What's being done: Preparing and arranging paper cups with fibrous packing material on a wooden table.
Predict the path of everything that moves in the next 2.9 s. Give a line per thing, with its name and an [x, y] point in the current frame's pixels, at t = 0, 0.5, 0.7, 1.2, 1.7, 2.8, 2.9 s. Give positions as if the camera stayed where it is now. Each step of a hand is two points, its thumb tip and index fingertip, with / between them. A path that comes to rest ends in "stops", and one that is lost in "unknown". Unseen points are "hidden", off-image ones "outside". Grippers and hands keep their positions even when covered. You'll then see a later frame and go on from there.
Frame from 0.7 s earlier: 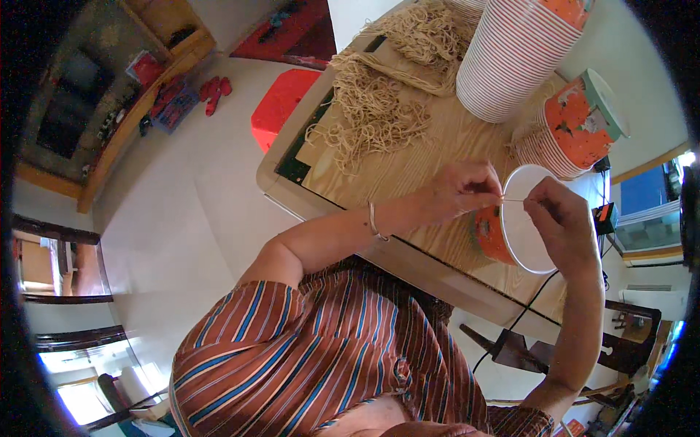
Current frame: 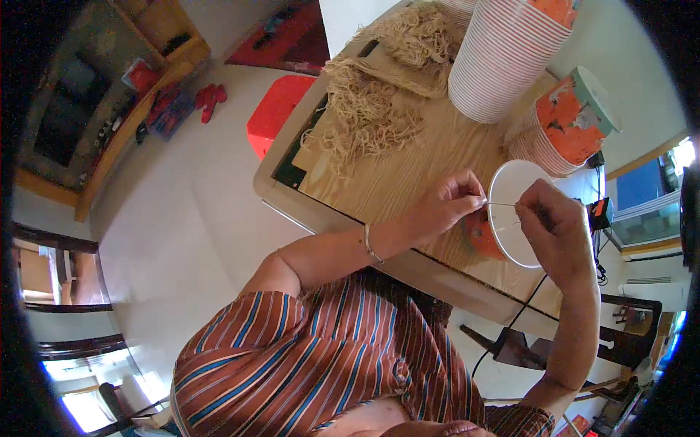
orange paper cup with white interior: [514, 216] [511, 220] [512, 212] [495, 224] [503, 203] [504, 209] [504, 209]
short beige twine piece: [501, 204] [505, 214] [519, 226] [523, 210] [509, 143] [537, 158] [537, 159]
left hand: [482, 202]/[482, 201] [493, 190]/[503, 171] [483, 224]/[493, 210] [516, 207]/[526, 180] [488, 137]/[504, 133] [518, 159]/[521, 152] [519, 160]/[522, 154]
right hand: [525, 209]/[531, 216] [534, 228]/[539, 225] [546, 228]/[545, 222] [571, 194]/[550, 207] [596, 227]/[578, 242] [541, 168]/[537, 160] [542, 171]/[537, 165]

